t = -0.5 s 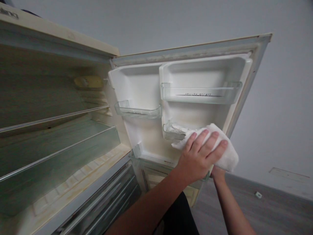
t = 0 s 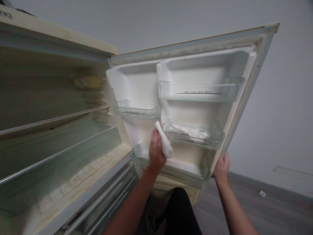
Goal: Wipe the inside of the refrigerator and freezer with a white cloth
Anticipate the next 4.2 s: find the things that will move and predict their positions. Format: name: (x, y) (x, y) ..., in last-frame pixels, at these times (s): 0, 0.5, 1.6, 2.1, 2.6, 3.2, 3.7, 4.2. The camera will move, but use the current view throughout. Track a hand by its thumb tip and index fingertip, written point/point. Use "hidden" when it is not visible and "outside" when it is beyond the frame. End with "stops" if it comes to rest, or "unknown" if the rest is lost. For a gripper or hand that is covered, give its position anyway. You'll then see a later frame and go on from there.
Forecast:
white cloth: (165, 141) hidden hidden (197, 155) (151, 140) (151, 143) (196, 170) (193, 171)
left hand: (166, 145)/(161, 134) (155, 116)/(147, 108) (191, 153)/(175, 135) (198, 165)/(207, 156) (153, 147)/(161, 151) (166, 157)/(165, 161) (196, 168)/(195, 165) (187, 176)/(191, 170)

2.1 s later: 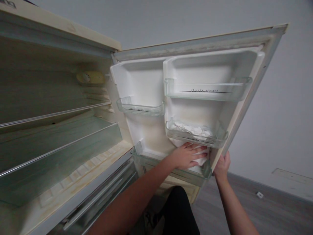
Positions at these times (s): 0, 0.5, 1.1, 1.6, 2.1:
white cloth: (198, 154) (153, 138) (152, 141) (196, 169) (193, 170)
left hand: (199, 164)/(208, 155) (155, 145)/(162, 150) (167, 156)/(166, 159) (196, 167)/(196, 165) (187, 175)/(191, 169)

